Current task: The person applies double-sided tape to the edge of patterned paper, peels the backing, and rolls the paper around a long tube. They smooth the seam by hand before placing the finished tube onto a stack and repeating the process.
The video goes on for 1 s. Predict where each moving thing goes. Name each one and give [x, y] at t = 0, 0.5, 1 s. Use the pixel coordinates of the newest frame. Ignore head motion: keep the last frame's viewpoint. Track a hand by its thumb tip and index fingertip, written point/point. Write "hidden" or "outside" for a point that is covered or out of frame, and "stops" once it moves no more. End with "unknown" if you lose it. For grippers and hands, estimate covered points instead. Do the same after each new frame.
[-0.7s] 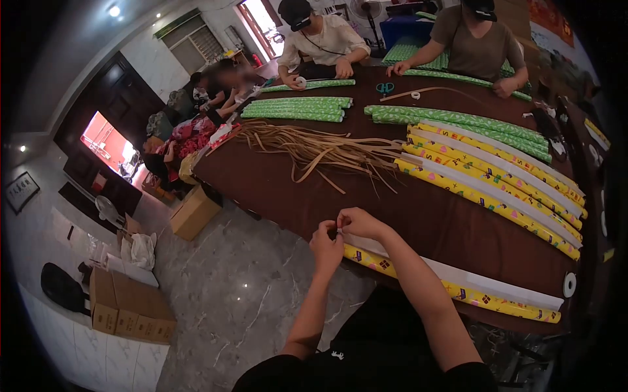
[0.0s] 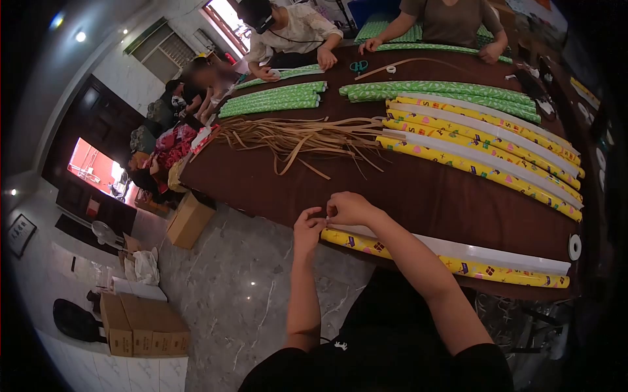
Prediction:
right hand: [330, 224]/[333, 217] [331, 221]/[334, 218] [335, 209]/[337, 209]

